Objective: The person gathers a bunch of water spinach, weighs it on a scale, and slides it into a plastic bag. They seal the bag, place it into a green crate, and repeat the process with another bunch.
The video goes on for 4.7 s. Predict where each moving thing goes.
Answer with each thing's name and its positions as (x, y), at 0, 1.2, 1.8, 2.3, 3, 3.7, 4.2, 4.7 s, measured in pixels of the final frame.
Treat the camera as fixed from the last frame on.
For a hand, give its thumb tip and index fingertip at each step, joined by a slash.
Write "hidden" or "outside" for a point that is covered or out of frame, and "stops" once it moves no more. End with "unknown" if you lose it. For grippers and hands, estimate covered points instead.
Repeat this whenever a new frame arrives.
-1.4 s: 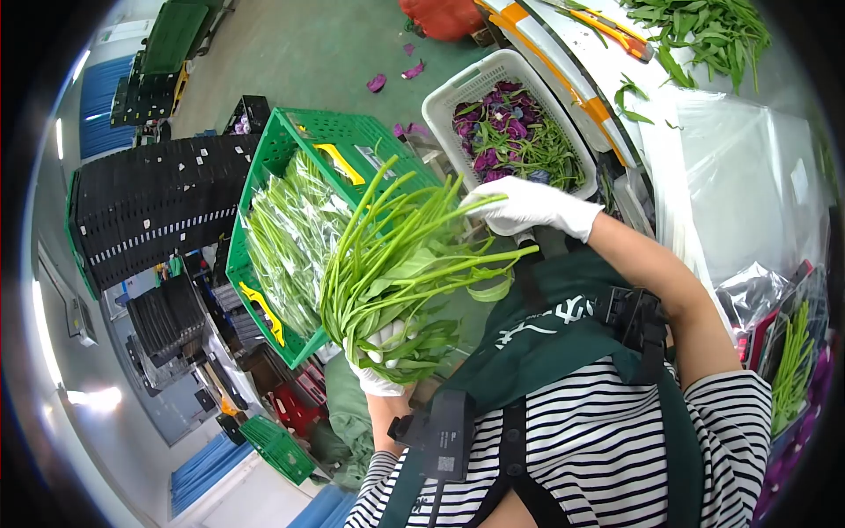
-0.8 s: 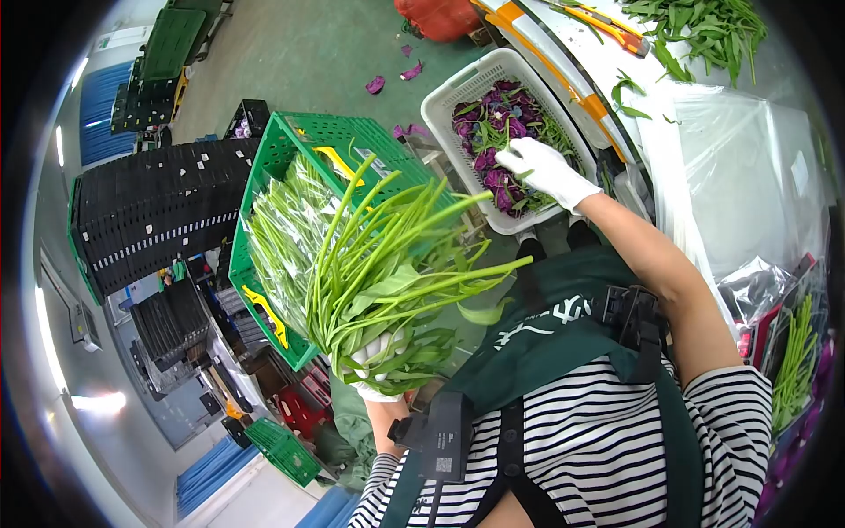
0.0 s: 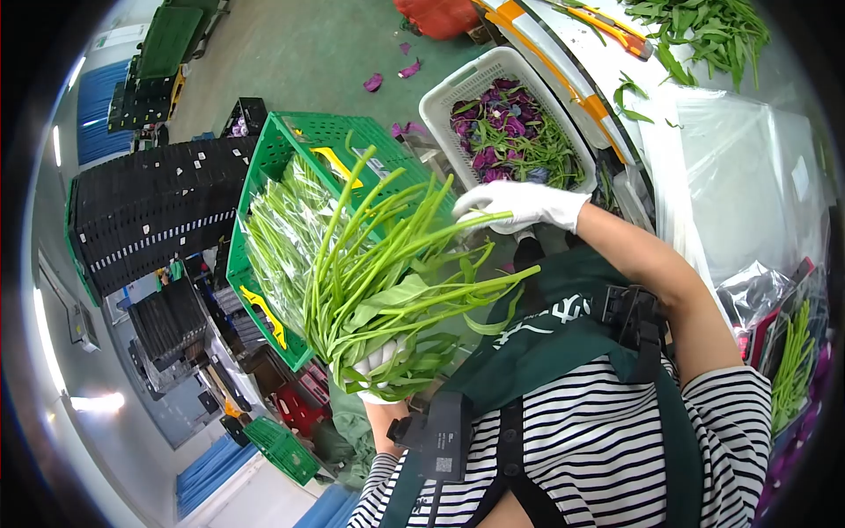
bunch of water spinach: (383, 284) (379, 287) (376, 286) (361, 270) (367, 270) (375, 273) stops
left hand: (338, 356)/(369, 383) (331, 359)/(363, 385) (317, 347)/(352, 373) (315, 340)/(336, 329) (322, 334)/(347, 330) (336, 320)/(369, 339) (321, 328)/(347, 341) (322, 326)/(348, 337)
right hand: (466, 226)/(465, 212) (466, 262)/(486, 263) (459, 253)/(463, 262) (483, 243)/(468, 204) (457, 216)/(440, 200) (486, 212)/(486, 211) (494, 205)/(496, 194) (459, 222)/(457, 221)

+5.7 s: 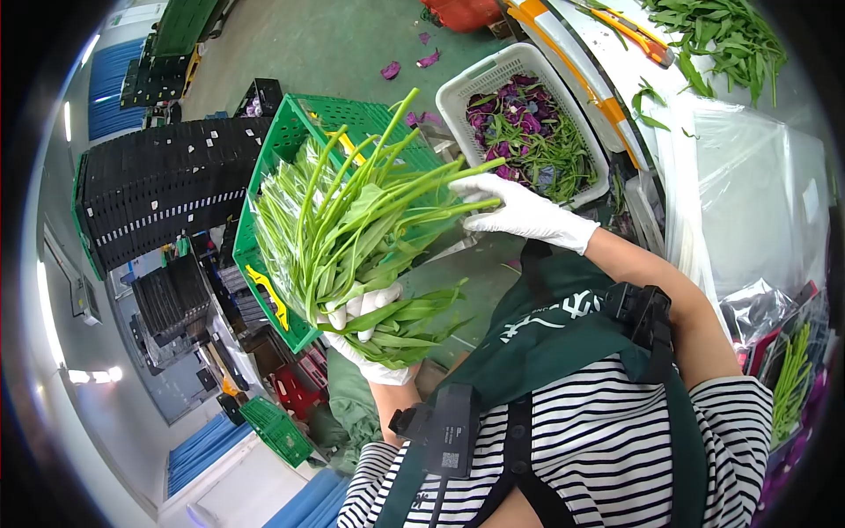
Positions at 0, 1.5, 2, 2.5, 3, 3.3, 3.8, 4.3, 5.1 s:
bunch of water spinach: (367, 251) (429, 266) (451, 301) (452, 312) (466, 324) (463, 326) (462, 327) (467, 329) (423, 265)
left hand: (304, 312)/(333, 332) (405, 321)/(394, 308) (390, 327)/(390, 322) (391, 336)/(391, 333) (403, 361)/(403, 358) (400, 361)/(401, 358) (398, 364)/(400, 361) (403, 370)/(404, 359) (350, 246)/(356, 234)
right hand: (466, 226)/(457, 194) (516, 127)/(510, 125) (539, 249)/(556, 229) (510, 246)/(513, 217) (525, 180)/(534, 176) (535, 228)/(531, 210) (552, 232)/(552, 235) (492, 240)/(469, 198) (533, 317)/(506, 294)

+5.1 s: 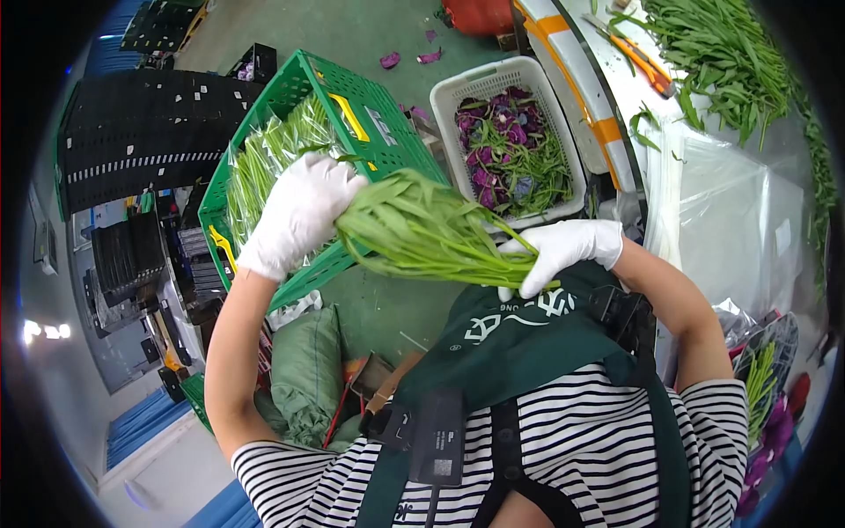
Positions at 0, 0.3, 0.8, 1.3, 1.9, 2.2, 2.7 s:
bunch of water spinach: (416, 231) (434, 156) (500, 80) (410, 112) (348, 146) (346, 156) (381, 178)
left hand: (340, 201)/(351, 188) (354, 133)/(373, 106) (505, 209)/(507, 174) (505, 189)/(526, 176) (445, 175)/(461, 177) (438, 178)/(452, 180) (489, 216)/(480, 160)
right hand: (522, 298)/(491, 277) (524, 254)/(509, 243) (533, 208)/(530, 197) (509, 235)/(521, 177) (562, 185)/(562, 205) (517, 198)/(521, 161) (490, 219)/(486, 170)

